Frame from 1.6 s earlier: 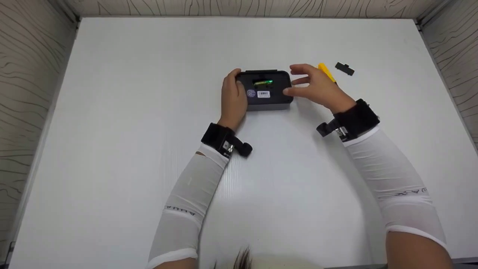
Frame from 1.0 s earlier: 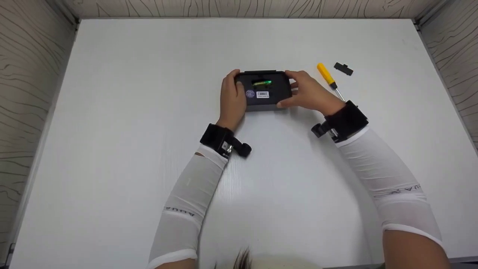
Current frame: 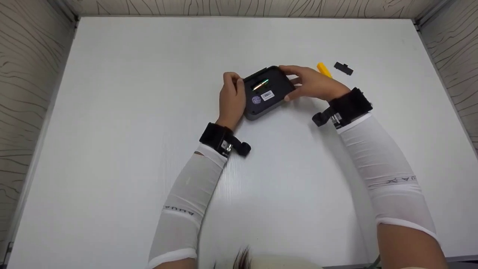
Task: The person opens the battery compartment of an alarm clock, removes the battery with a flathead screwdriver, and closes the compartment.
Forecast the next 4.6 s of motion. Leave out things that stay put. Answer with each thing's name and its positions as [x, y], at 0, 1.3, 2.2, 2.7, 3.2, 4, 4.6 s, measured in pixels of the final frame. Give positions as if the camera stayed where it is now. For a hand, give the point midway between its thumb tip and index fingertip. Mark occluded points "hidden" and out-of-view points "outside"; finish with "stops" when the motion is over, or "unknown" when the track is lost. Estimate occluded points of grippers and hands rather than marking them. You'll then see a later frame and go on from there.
right hand: [288, 90] [294, 87] [277, 84] [272, 88] [271, 86] [263, 84] [260, 87]

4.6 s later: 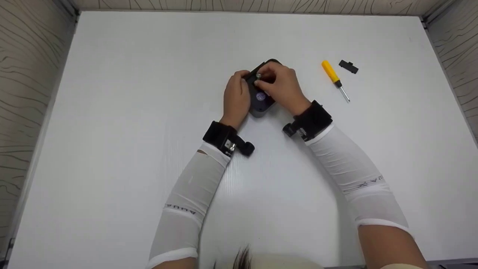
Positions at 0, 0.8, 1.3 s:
green battery: [258, 77] [264, 71] [269, 67]
right hand: [263, 85] [267, 78] [274, 74]

